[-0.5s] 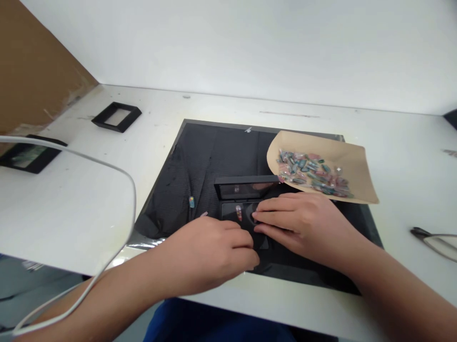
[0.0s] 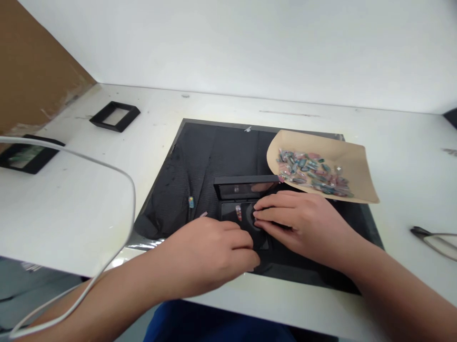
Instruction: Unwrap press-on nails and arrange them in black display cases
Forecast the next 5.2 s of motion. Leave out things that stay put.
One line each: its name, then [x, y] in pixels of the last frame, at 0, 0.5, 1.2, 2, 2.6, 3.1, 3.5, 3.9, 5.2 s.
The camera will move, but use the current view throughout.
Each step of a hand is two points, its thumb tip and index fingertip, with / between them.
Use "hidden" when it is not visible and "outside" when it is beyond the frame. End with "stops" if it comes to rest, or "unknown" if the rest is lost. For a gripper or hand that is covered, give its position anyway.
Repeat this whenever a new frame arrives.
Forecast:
second pink glitter press-on nail: [254, 217] [250, 213] [245, 213] stops
peach glitter press-on nail: hidden hidden hidden hidden [338, 142] [363, 177] [360, 184] [353, 199] [297, 204]
left hand: [247, 257]/[252, 261] [246, 256]/[253, 262] [258, 261]/[257, 256] [261, 265]/[261, 256] [261, 265]/[260, 256] [262, 261]/[259, 253] [262, 261]/[260, 253] [262, 263]/[260, 255] [260, 266]/[257, 257]
right hand: [261, 218]/[255, 222] [257, 214]/[245, 207] [254, 220]/[248, 212] [319, 163]/[313, 159] [326, 149]/[326, 152] [370, 171]/[350, 174] [351, 191]/[354, 191] [359, 186]/[358, 197] [302, 195]/[300, 203]

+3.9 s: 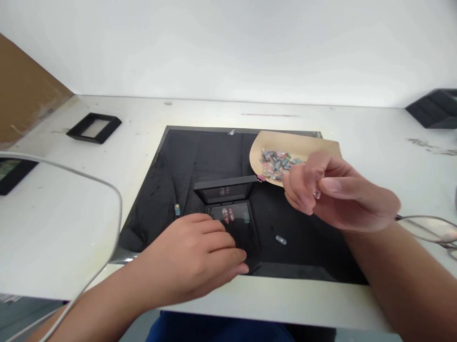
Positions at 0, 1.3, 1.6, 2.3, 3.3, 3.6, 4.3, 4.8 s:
peach glitter press-on nail: [317, 194] [273, 203] [246, 216] [240, 210] [241, 213] [241, 211] [236, 208] [240, 209]
right hand: [321, 181]/[321, 191] [276, 194]/[276, 201] [245, 212]/[253, 225] [241, 216]/[239, 209] [241, 215]/[241, 220] [244, 210]/[243, 215] [241, 207]/[233, 208] [242, 208]/[243, 211]

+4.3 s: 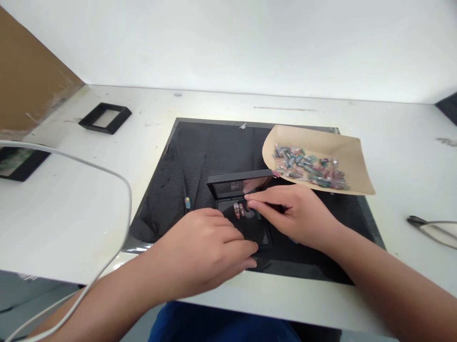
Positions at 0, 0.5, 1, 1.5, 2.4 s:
left hand: [256, 260]/[255, 247] [257, 260]/[255, 248] [255, 260]/[257, 247] [255, 262]/[256, 250] [239, 234]/[228, 227]
right hand: [253, 202]/[244, 203] [253, 204]/[253, 207] [256, 208]/[250, 204] [244, 214]/[251, 225] [252, 210]/[239, 199]

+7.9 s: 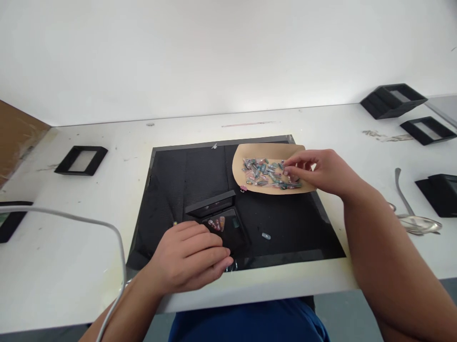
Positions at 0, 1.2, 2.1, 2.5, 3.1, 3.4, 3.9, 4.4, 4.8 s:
lilac jeweled press-on nail: hidden [296, 160] [319, 239] [230, 275] hidden hidden hidden hidden hidden
left hand: [226, 254]/[228, 252] [227, 259]/[229, 256] [229, 268]/[226, 265] [236, 285]/[223, 266] [225, 273]/[224, 264] [233, 271]/[230, 264] [233, 272]/[231, 266] stops
right hand: [287, 168]/[284, 168] [298, 156]/[299, 166] [314, 228]/[317, 237] [232, 277]/[239, 282] [272, 178]/[270, 174] [265, 183]/[253, 174] [259, 180]/[250, 176] [262, 178]/[259, 182] [268, 174]/[263, 174]

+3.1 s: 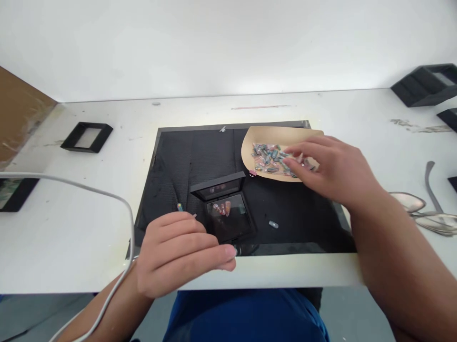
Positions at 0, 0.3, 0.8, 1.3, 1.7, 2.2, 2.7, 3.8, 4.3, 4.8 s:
mauve press-on nail: hidden hidden hidden hidden hidden hidden [262, 186] [274, 180] [312, 211] [303, 213]
left hand: [230, 256]/[229, 246] [238, 254]/[235, 247] [238, 256]/[237, 250] [239, 254]/[238, 249] [237, 256]/[238, 251] [238, 249]/[242, 245] [237, 248]/[241, 244] [237, 228]/[235, 226] [272, 181]/[271, 179] [257, 203]/[264, 197]
right hand: [284, 163]/[282, 160] [275, 168]/[263, 160] [268, 166]/[259, 163] [272, 164]/[267, 169] [279, 160]/[273, 160] [264, 178]/[257, 172] [266, 193]/[260, 188] [280, 181]/[276, 184] [316, 217]/[321, 214] [306, 210]/[305, 206]

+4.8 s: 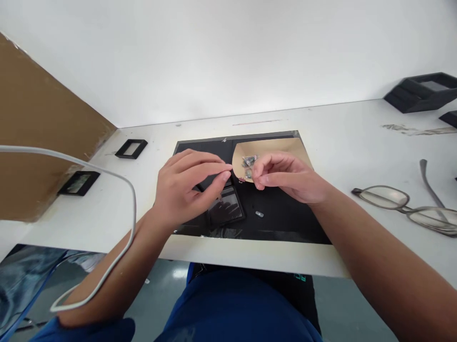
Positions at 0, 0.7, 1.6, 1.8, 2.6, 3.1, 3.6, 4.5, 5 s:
open black hinged display case: [224, 201] [224, 201] [223, 196] [222, 194] stops
mauve press-on nail: [256, 182] [229, 205] [225, 195] [225, 193] [225, 193] [226, 192] [222, 193] [226, 192] [226, 194]
left hand: [225, 176]/[230, 172] [206, 207]/[210, 196] [204, 200]/[213, 195] [211, 202]/[213, 190] [210, 199]/[212, 189] [212, 201]/[214, 195] [213, 201]/[214, 197] [208, 205]/[214, 202] [207, 207]/[213, 204]
right hand: [257, 179]/[259, 179] [235, 200]/[234, 209] [234, 192]/[233, 199] [236, 192]/[232, 198] [232, 196]/[230, 194] [229, 198]/[229, 198] [226, 200]/[223, 197] [231, 198]/[227, 192] [231, 196]/[226, 195]

